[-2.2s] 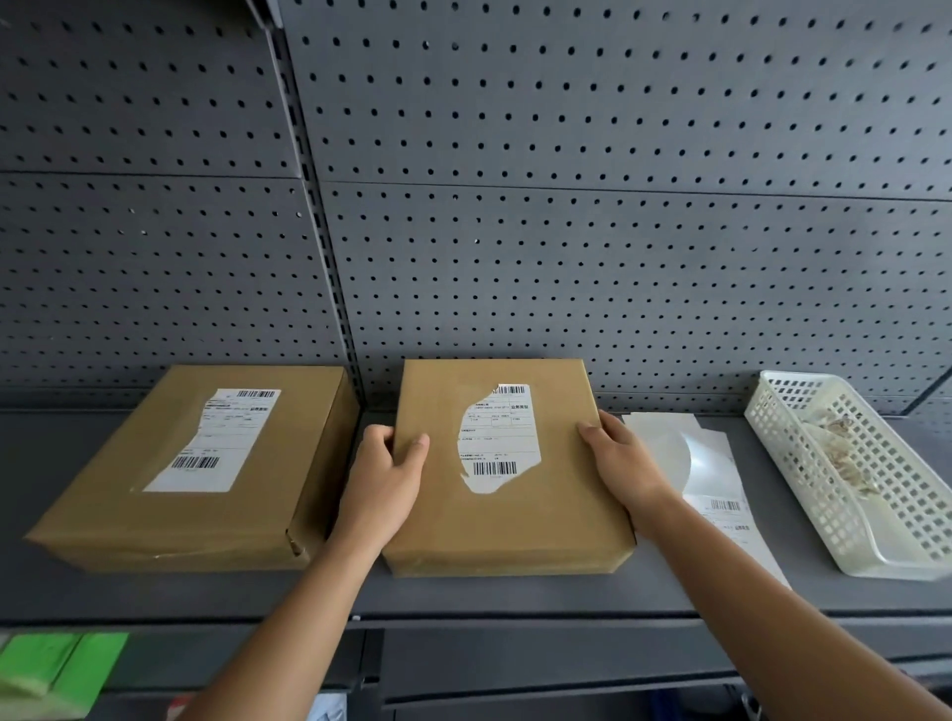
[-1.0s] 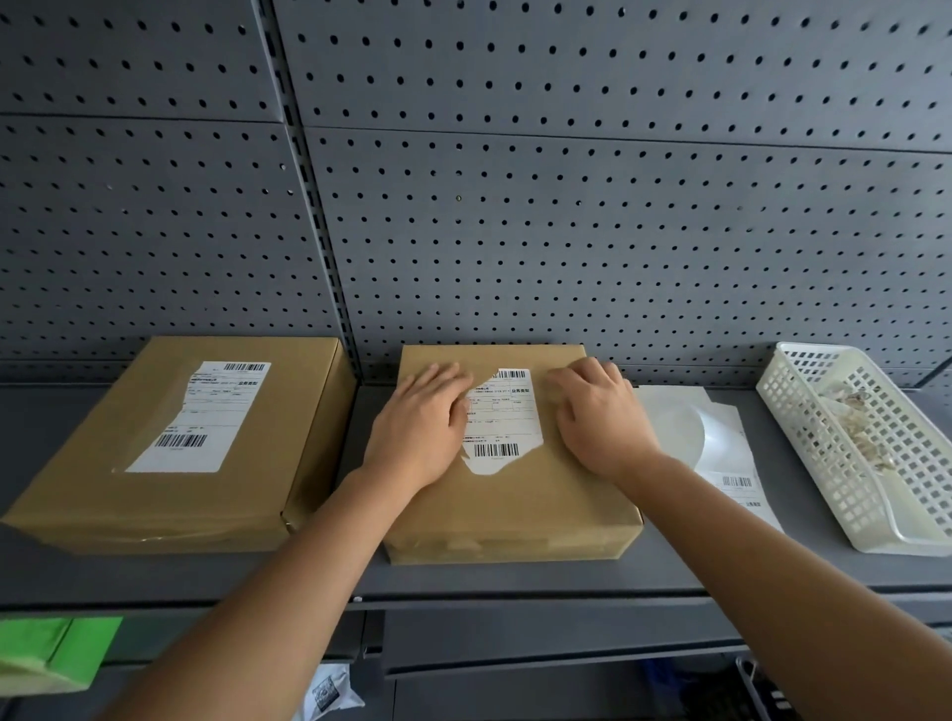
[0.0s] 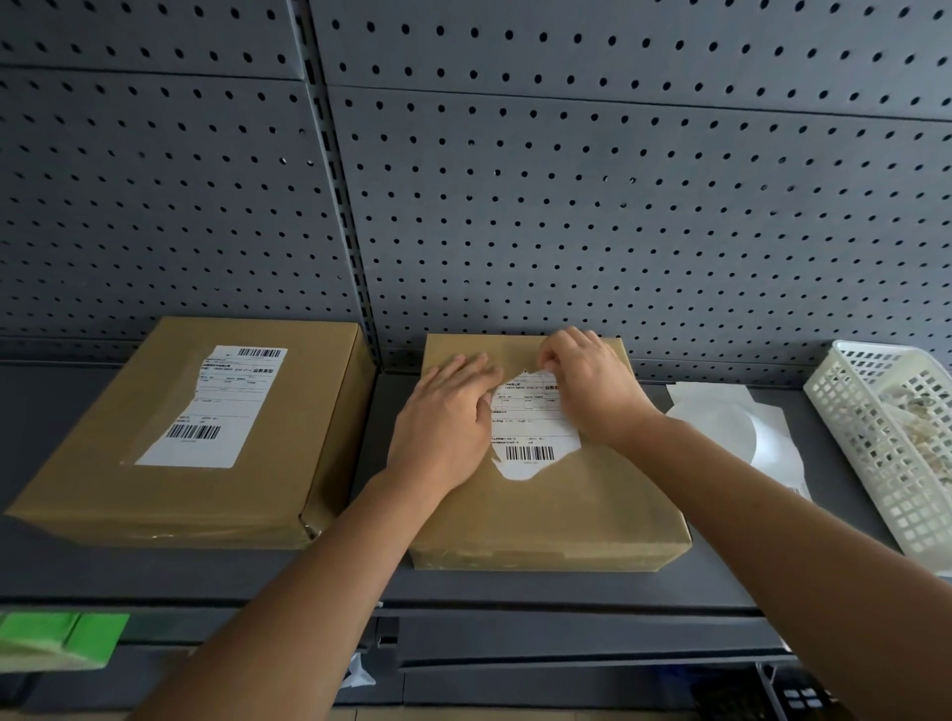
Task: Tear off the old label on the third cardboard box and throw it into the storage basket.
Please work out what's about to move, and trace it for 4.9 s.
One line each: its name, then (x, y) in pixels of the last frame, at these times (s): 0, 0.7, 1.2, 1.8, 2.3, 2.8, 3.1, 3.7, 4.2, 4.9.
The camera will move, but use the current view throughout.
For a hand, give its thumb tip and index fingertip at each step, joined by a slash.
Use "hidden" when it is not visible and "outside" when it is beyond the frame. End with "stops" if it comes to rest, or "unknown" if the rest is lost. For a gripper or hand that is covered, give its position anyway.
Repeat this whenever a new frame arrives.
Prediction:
torn white label scrap: (546, 379) (550, 386) (554, 392) (562, 401) (566, 425) (584, 408) (611, 384) (728, 358) (948, 392) (903, 422)
left hand: (481, 387)/(498, 362) (479, 388)/(496, 359) (477, 392)/(495, 356) (481, 387)/(495, 354) (480, 387)/(494, 353) (478, 388)/(495, 356) (481, 389)/(497, 355) (480, 399)/(496, 358) (607, 402)/(624, 381) (632, 416)/(631, 404)
right hand: (561, 363)/(544, 361) (560, 375)/(555, 379) (571, 386)/(558, 383) (578, 404)/(573, 374) (573, 430)/(573, 433) (593, 405)/(584, 401) (618, 386)/(590, 364) (708, 363)/(715, 355) outside (931, 451)/(899, 445)

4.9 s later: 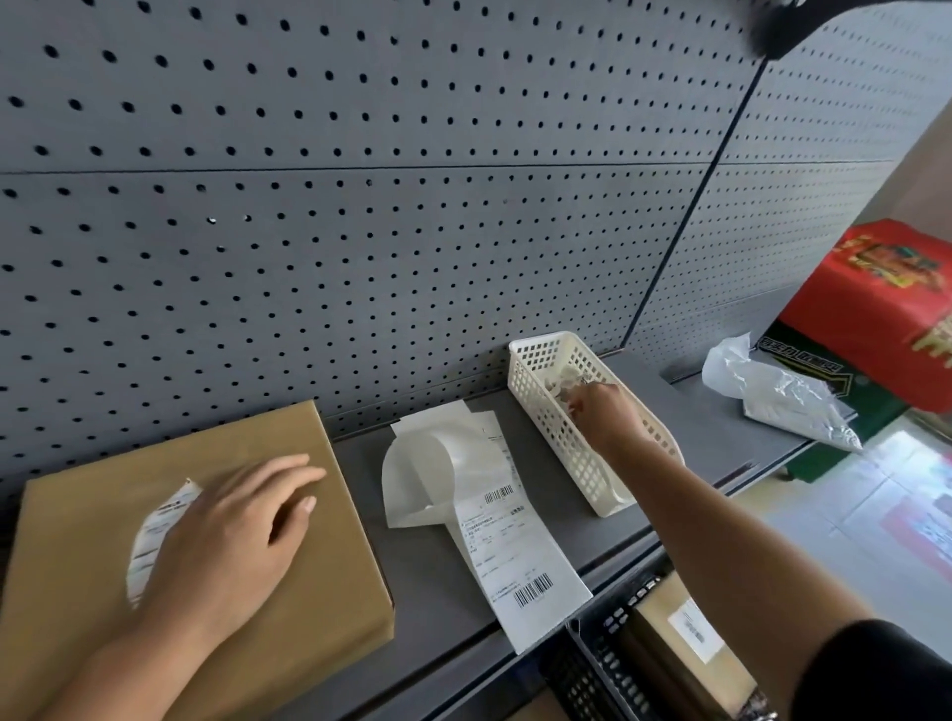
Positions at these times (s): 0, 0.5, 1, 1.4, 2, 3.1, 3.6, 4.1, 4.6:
crumpled white label strip: (179, 519) (179, 519) (179, 519) (179, 519) (174, 505) (175, 500) (172, 502) (175, 502) (177, 510)
left hand: (304, 499)/(318, 478) (252, 486)/(268, 455) (86, 537)/(104, 490) (87, 546)/(106, 506) (88, 547)/(109, 514) (84, 546)/(110, 513) (84, 544)/(109, 513) (90, 544)/(108, 513) (97, 549)/(113, 523)
right hand: (589, 412)/(572, 413) (598, 376)/(578, 366) (262, 436)/(240, 436) (206, 472)/(181, 478) (217, 465)/(196, 463) (206, 467)/(203, 473) (193, 481)/(207, 477) (194, 473)/(187, 478) (200, 498)/(176, 482)

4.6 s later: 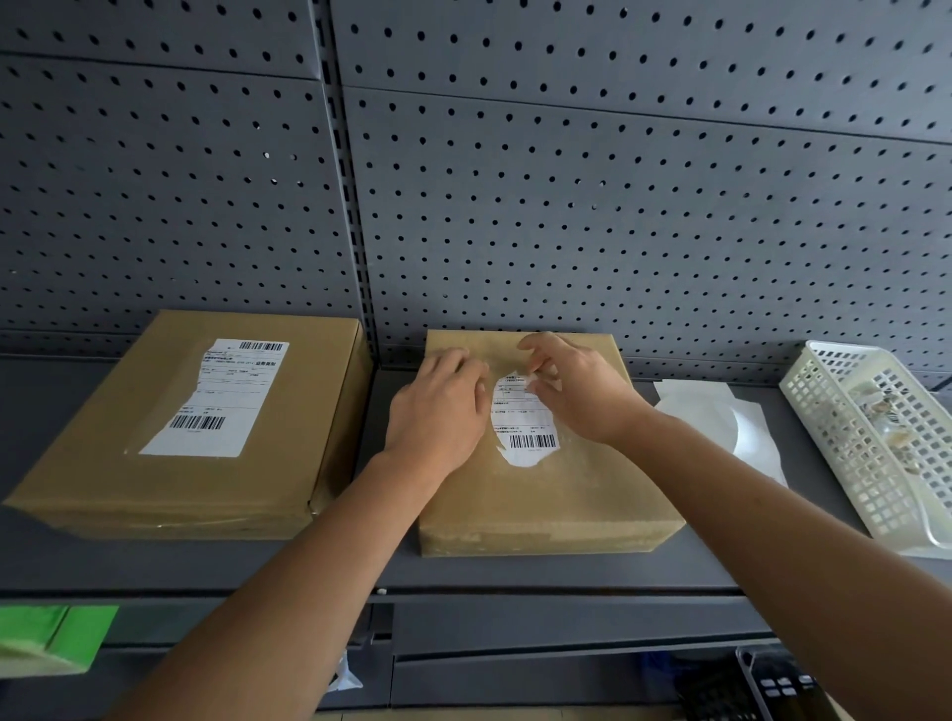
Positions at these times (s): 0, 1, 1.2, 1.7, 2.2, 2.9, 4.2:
crumpled white label strip: (528, 381) (544, 409) (538, 435) (535, 442) (530, 438) (533, 438) (539, 436)
right hand: (538, 378)/(525, 361) (558, 415)/(522, 409) (522, 459)/(518, 439) (518, 454)/(534, 452) (512, 452)/(530, 449) (511, 461)/(533, 453) (514, 466)/(537, 455)

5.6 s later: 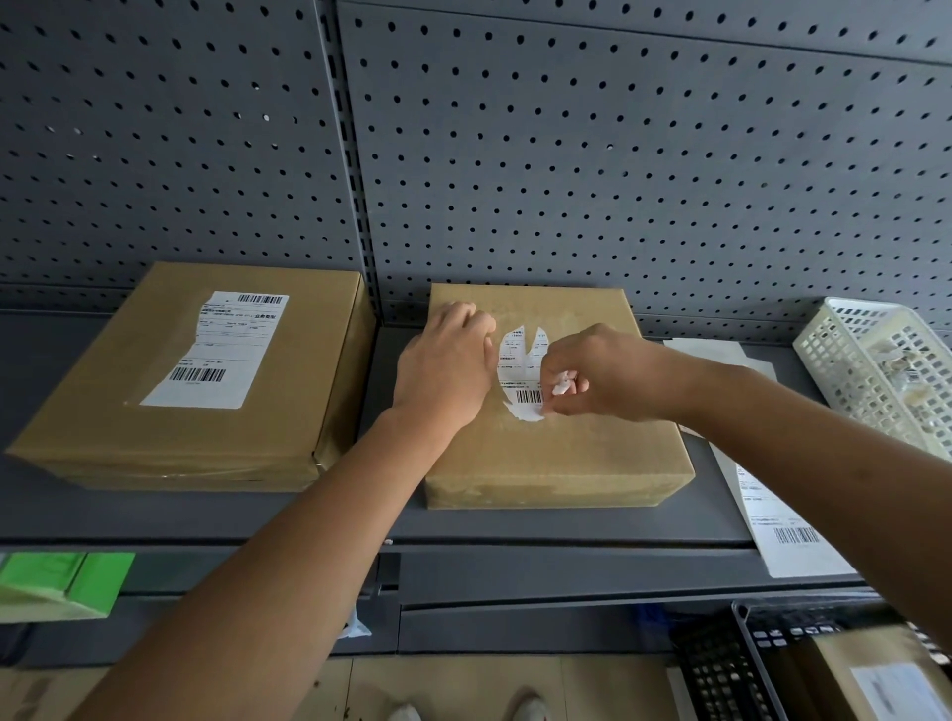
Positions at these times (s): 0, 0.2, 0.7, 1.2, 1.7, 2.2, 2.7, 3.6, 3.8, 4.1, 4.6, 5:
crumpled white label strip: (564, 385) (557, 390) (560, 386) (554, 387) (553, 385) (542, 392) (524, 402) (541, 388) (539, 390) (543, 384) (529, 402) (533, 398)
right hand: (546, 407)/(554, 398) (536, 420)/(555, 406) (534, 409)/(551, 403) (527, 410)/(554, 407) (522, 416)/(551, 403) (528, 418)/(529, 410) (520, 403)/(521, 395) (521, 407)/(530, 399) (517, 415)/(528, 403) (526, 401)/(533, 397) (525, 400)/(532, 405) (521, 414)/(528, 404)

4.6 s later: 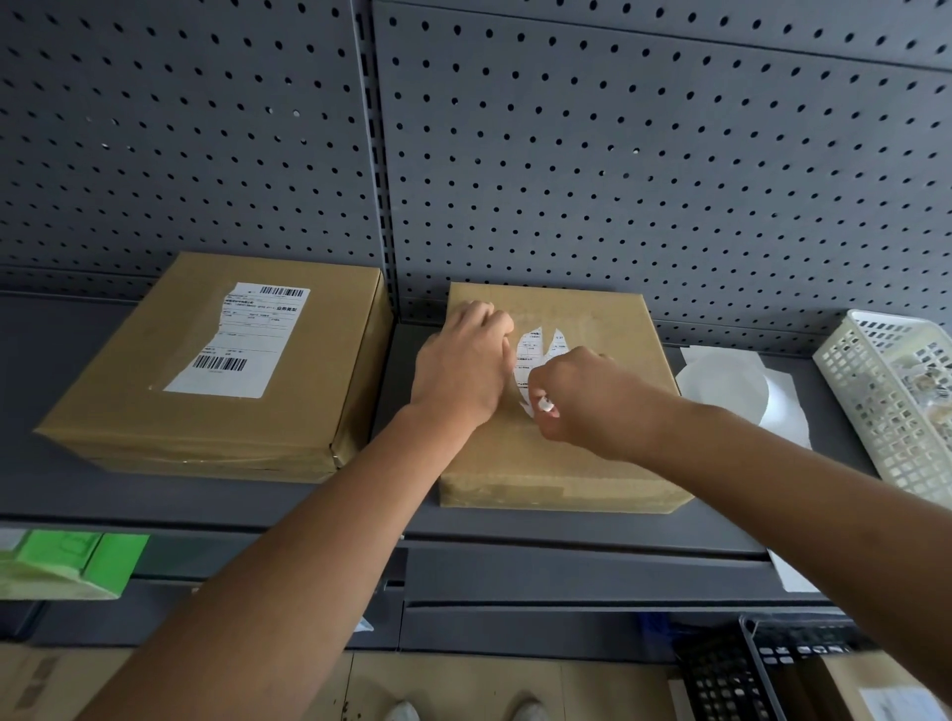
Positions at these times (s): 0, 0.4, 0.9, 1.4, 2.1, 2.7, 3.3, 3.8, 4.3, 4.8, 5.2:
crumpled white label strip: (546, 403) (549, 399) (554, 394) (560, 391) (554, 380) (571, 338) (571, 320) stops
right hand: (542, 401)/(549, 406) (537, 415)/(545, 405) (536, 411)/(542, 408) (541, 415)/(547, 410) (538, 392)/(524, 401) (561, 338)/(543, 346) (564, 314)/(539, 330) stops

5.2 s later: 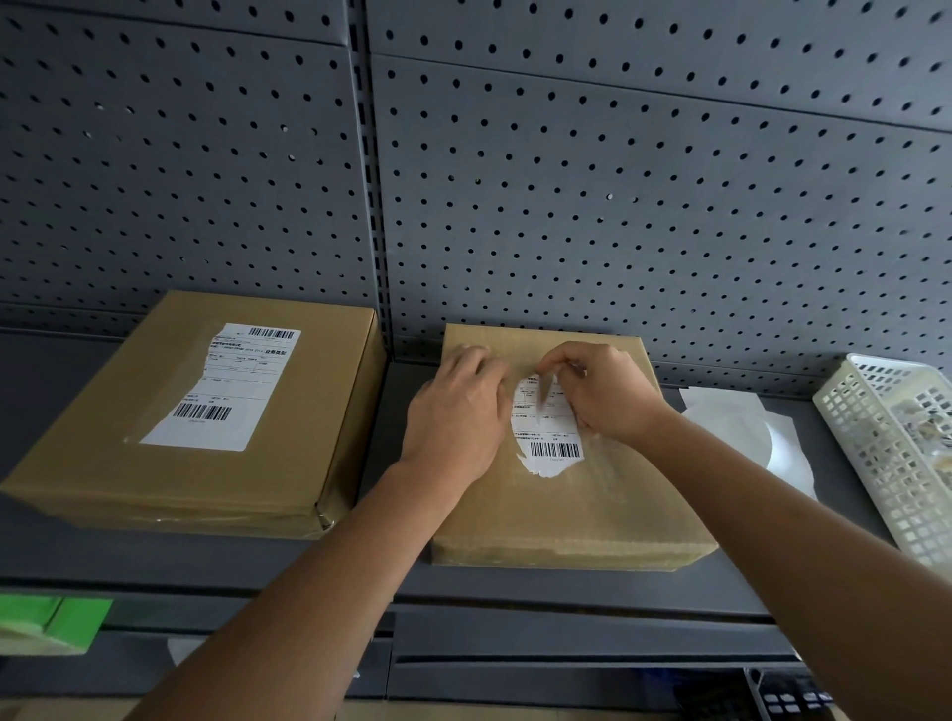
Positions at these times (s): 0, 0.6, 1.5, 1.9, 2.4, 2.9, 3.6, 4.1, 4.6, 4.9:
right hand: (569, 364)/(541, 377) (566, 366)/(538, 379) (566, 366)/(539, 378) (563, 368)/(537, 382) (547, 374)/(545, 379) (537, 381)/(556, 383) (543, 375)/(541, 387) (571, 359)/(571, 375) (592, 364)/(567, 372) (579, 364)/(556, 377)

